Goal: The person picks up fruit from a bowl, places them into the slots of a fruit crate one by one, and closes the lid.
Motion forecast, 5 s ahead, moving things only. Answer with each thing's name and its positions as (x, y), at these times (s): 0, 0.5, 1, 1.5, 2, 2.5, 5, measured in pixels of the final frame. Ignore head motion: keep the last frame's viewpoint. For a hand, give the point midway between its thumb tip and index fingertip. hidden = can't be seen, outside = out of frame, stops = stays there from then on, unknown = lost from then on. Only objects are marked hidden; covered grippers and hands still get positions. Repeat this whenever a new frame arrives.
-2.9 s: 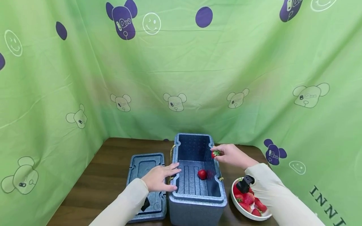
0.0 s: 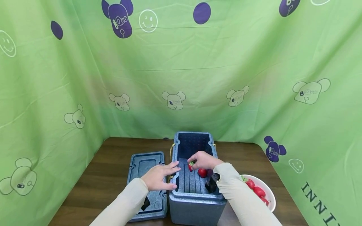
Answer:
small strawberry with dark green leaves: (191, 166) (191, 176) stops
right hand: (199, 167) (201, 164) (213, 155) (228, 155) (248, 160) (255, 167) (255, 204)

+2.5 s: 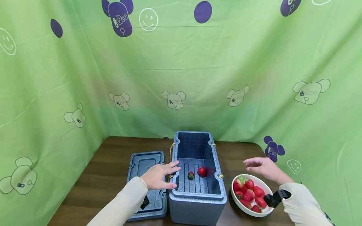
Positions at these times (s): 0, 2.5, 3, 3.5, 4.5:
large elongated strawberry: (245, 204) (245, 204) (245, 201) (245, 199) (249, 175)
right hand: (255, 167) (253, 203) unknown

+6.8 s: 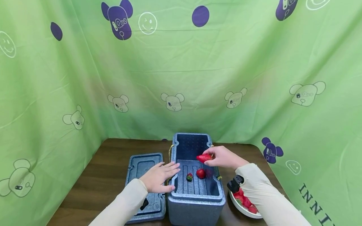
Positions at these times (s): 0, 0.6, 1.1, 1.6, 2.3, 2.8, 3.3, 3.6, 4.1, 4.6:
large elongated strawberry: (204, 158) (198, 160) (188, 160) (184, 158) (187, 169) (195, 192) stops
right hand: (214, 161) (206, 163) (197, 162) (193, 160) (198, 171) (197, 169) (200, 164) (208, 162) (223, 160) (238, 160)

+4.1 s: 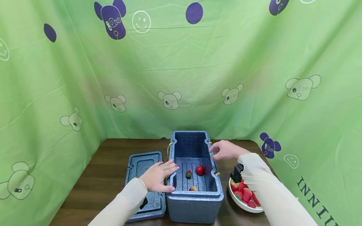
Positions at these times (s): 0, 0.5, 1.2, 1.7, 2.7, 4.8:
right hand: (221, 157) (235, 157) (253, 164) (258, 171) (255, 185) unknown

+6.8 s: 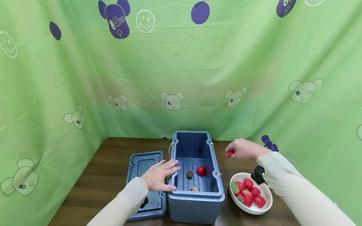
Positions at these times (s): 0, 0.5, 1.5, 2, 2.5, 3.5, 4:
small red strawberry: (230, 153) (215, 149) (191, 162) (187, 167) (186, 169) (193, 189) (193, 189)
right hand: (239, 157) (229, 151) (201, 165) (198, 170) (198, 173) (199, 164) (210, 160)

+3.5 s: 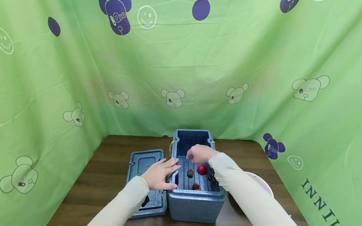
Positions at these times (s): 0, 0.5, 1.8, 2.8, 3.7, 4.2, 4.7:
right hand: (200, 161) (212, 157) (250, 170) (247, 186) (246, 194) (246, 194) (247, 186)

